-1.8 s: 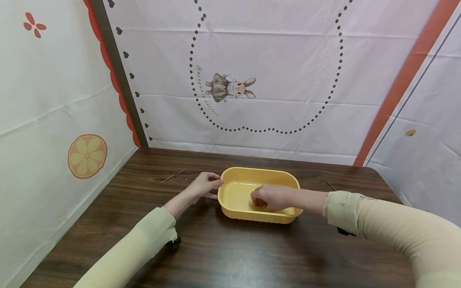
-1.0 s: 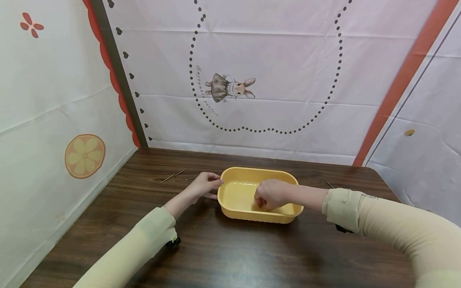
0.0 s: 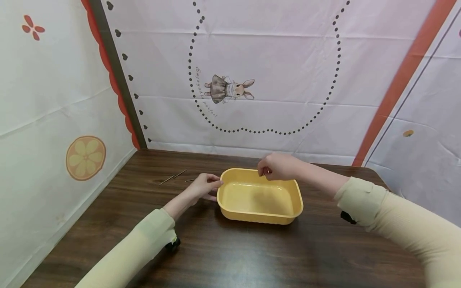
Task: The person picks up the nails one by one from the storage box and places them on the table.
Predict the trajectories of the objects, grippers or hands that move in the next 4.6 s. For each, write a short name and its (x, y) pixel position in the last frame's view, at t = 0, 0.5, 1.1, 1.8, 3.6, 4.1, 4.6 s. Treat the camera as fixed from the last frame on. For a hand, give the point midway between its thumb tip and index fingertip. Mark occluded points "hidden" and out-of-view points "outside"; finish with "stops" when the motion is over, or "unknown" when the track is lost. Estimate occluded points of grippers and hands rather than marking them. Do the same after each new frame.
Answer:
thin metal nail: hidden (293, 147) (333, 145) hidden hidden hidden (357, 189)
right hand: (263, 176) (288, 147) (328, 143) (347, 151) unknown

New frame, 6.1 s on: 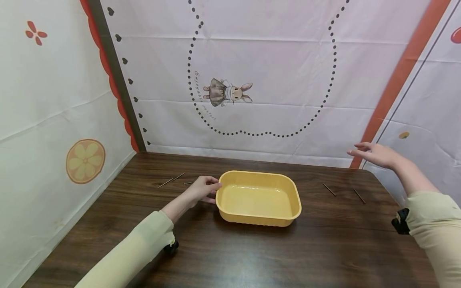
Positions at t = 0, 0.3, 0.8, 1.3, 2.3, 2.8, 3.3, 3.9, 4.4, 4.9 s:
right hand: (353, 148) (343, 143) (323, 136) (291, 143) (265, 179) (264, 206) (265, 214) (265, 215) (257, 215) (246, 214)

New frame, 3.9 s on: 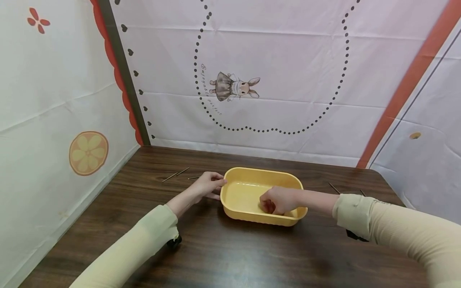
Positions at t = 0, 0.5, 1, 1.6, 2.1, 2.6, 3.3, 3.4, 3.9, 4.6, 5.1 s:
thin metal nail: hidden hidden hidden hidden hidden hidden hidden hidden hidden (246, 192) (249, 169)
right hand: (269, 213) (262, 212) (251, 210) (237, 211) (236, 210) (236, 210) (239, 210) (239, 210) (241, 208) (244, 191) (249, 169)

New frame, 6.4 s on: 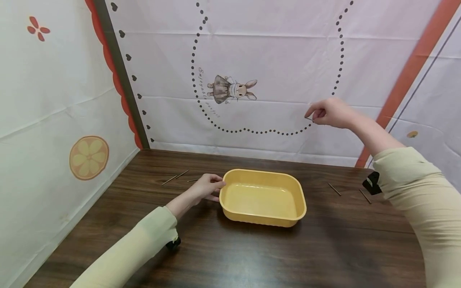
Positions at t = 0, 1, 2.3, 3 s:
thin metal nail: (310, 119) (337, 143) (335, 184) (336, 186)
right hand: (309, 119) (336, 142) (338, 183) (337, 186)

